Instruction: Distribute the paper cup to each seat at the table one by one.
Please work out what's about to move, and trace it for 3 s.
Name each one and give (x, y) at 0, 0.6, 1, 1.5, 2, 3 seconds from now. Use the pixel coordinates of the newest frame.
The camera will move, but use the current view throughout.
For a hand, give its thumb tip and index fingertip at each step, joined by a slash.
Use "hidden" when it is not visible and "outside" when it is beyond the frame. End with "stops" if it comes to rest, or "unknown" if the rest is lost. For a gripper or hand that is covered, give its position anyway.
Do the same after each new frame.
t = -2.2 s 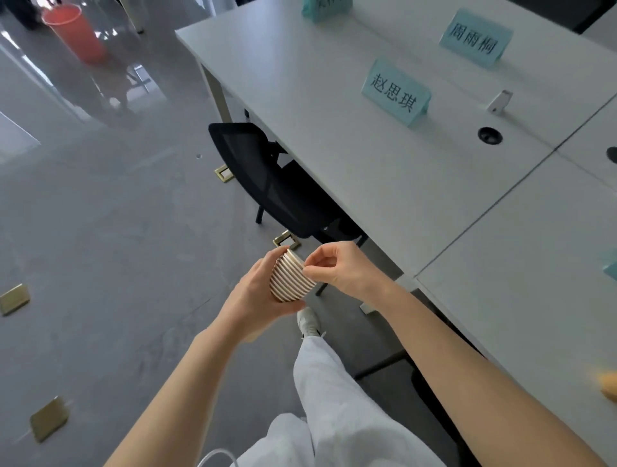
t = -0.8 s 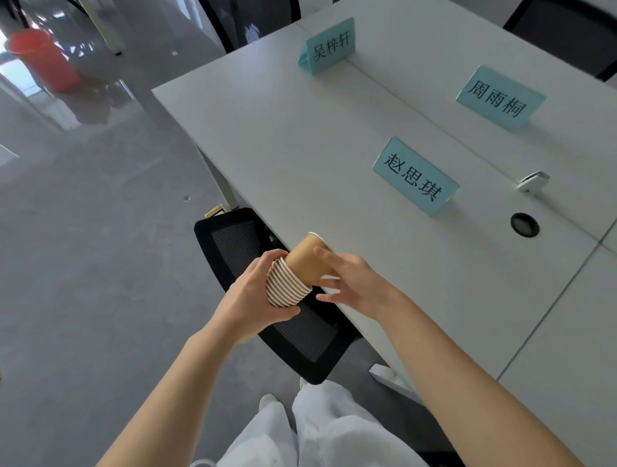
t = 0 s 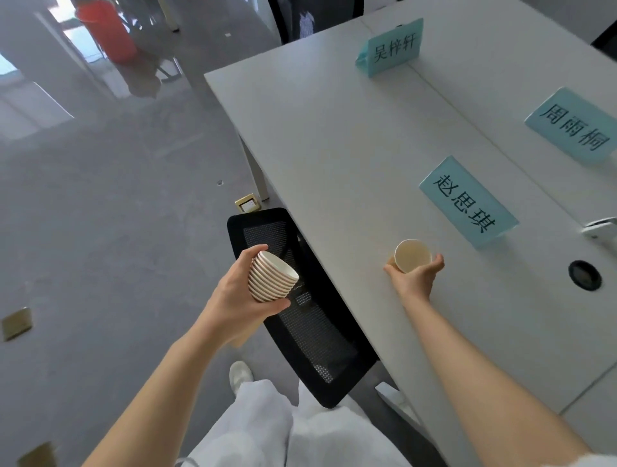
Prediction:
stack of brown paper cups: (267, 284) (191, 243) (115, 201) (101, 110) (100, 39) outside
brown paper cup: hidden hidden hidden hidden (109, 20) outside
left hand: (287, 305)/(270, 249) (205, 261)/(200, 211) (121, 219)/(129, 176) (106, 119)/(117, 91) (103, 48)/(114, 27) outside
right hand: (384, 266)/(436, 255) (331, 274)/(369, 286) (153, 194)/(151, 195) (112, 100)/(110, 102) (105, 29)/(111, 27) outside

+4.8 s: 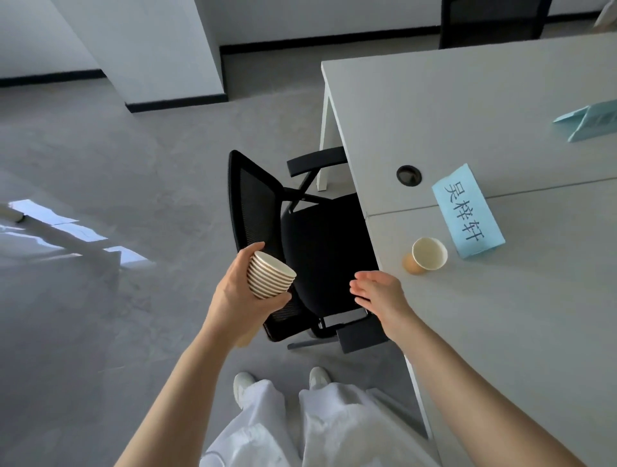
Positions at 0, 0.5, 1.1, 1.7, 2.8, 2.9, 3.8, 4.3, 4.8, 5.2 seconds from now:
stack of brown paper cups: (266, 283) (115, 264) (80, 171) (140, 49) outside outside outside outside outside outside
brown paper cup: hidden hidden (103, 158) (167, 46) outside outside outside (514, 18) (532, 57) (531, 57)
left hand: (288, 295)/(265, 246) (132, 286)/(116, 235) (96, 188)/(94, 145) (150, 64)/(152, 31) outside outside outside outside outside outside
right hand: (358, 285)/(355, 279) (132, 255)/(127, 255) (93, 168)/(93, 162) (161, 34)/(173, 34) outside outside outside outside/(523, 16) (525, 36)/(546, 52) (492, 20)/(492, 44)

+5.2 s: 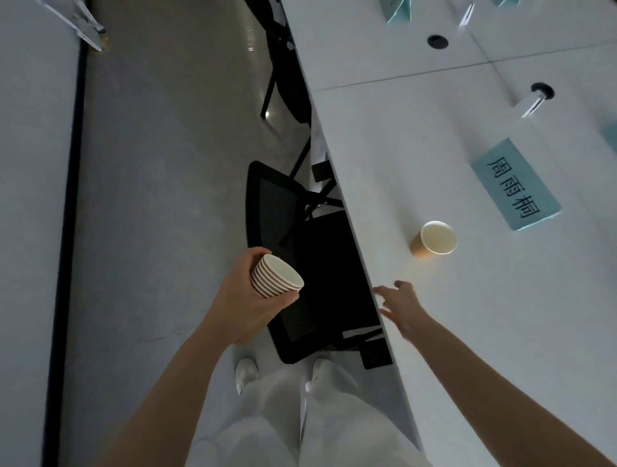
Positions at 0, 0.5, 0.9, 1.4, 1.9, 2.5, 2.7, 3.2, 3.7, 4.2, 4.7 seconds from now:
stack of brown paper cups: (272, 282) (129, 242) (93, 188) (117, 72) outside outside outside outside outside outside outside
brown paper cup: hidden hidden hidden (140, 69) (160, 6) outside outside outside outside outside hidden
left hand: (298, 297)/(273, 256) (151, 254)/(135, 225) (112, 204)/(104, 172) (133, 83)/(133, 56) outside outside outside outside outside outside outside
right hand: (372, 291)/(394, 285) (137, 229)/(139, 224) (97, 188)/(99, 186) (131, 60)/(135, 59) outside/(166, 2) outside outside outside outside outside outside

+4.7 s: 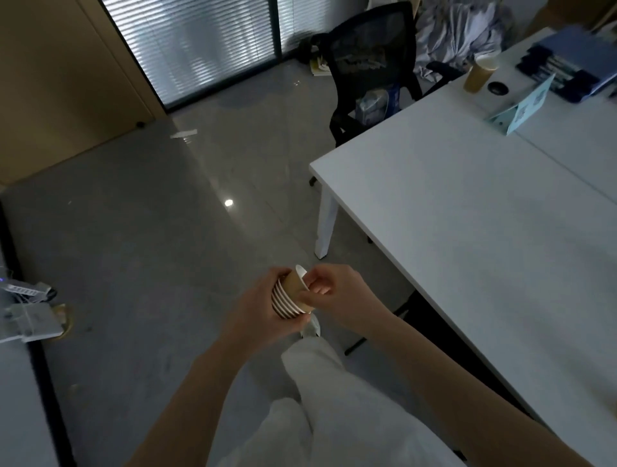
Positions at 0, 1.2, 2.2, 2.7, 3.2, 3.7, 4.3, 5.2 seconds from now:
stack of brown paper cups: (286, 299) (257, 84) (361, 64) (392, 90) (388, 129) (388, 130) (380, 127) (380, 127)
left hand: (310, 317)/(296, 273) (261, 79)/(267, 60) (366, 51)/(381, 39) (410, 66)/(403, 75) (399, 118)/(396, 112) (392, 124)/(392, 119) (428, 83)/(438, 81) (434, 108)/(456, 105)
right hand: (299, 295)/(300, 289) (272, 53)/(288, 68) (372, 43)/(367, 56) (387, 79)/(390, 92) (380, 118)/(387, 130) (376, 128)/(384, 134) (432, 83)/(435, 80) (476, 69)/(504, 69)

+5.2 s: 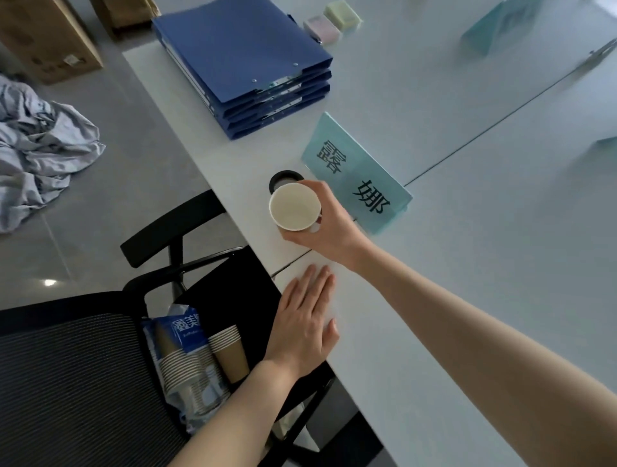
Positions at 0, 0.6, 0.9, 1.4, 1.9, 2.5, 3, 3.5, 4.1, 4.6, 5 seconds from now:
brown paper cup: (295, 209) (419, 241) (417, 232) (410, 231) (402, 231) stops
left hand: (331, 320)/(327, 274) (366, 303)/(328, 274) (370, 302)/(328, 272) (370, 302)/(329, 271) (360, 323)/(334, 282) outside outside outside outside outside outside
right hand: (284, 236)/(299, 188) (395, 258)/(431, 222) (397, 251)/(436, 215) (400, 264)/(425, 233) (482, 389)/(490, 359) outside outside outside outside outside outside

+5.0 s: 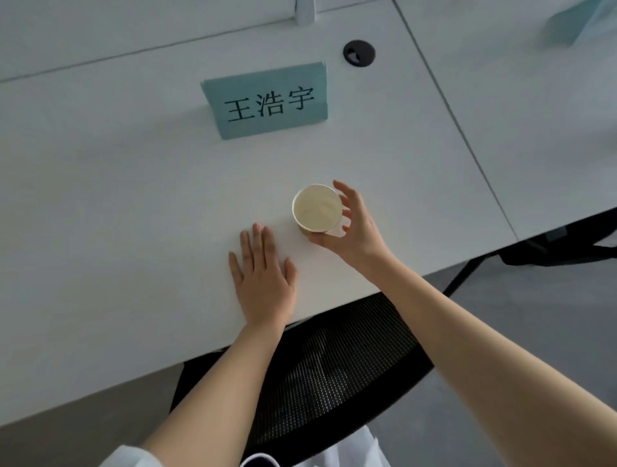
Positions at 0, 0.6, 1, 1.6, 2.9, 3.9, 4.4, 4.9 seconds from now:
brown paper cup: (317, 211) (361, 159) (367, 88) (354, 73) (536, 96) hidden hidden hidden
left hand: (283, 260)/(262, 234) (292, 229)/(262, 212) (294, 203)/(258, 204) (296, 202)/(259, 204) outside/(595, 258) outside outside outside
right hand: (306, 236)/(333, 185) (345, 180)/(367, 152) (351, 110)/(369, 83) (339, 96)/(354, 69) outside outside outside outside

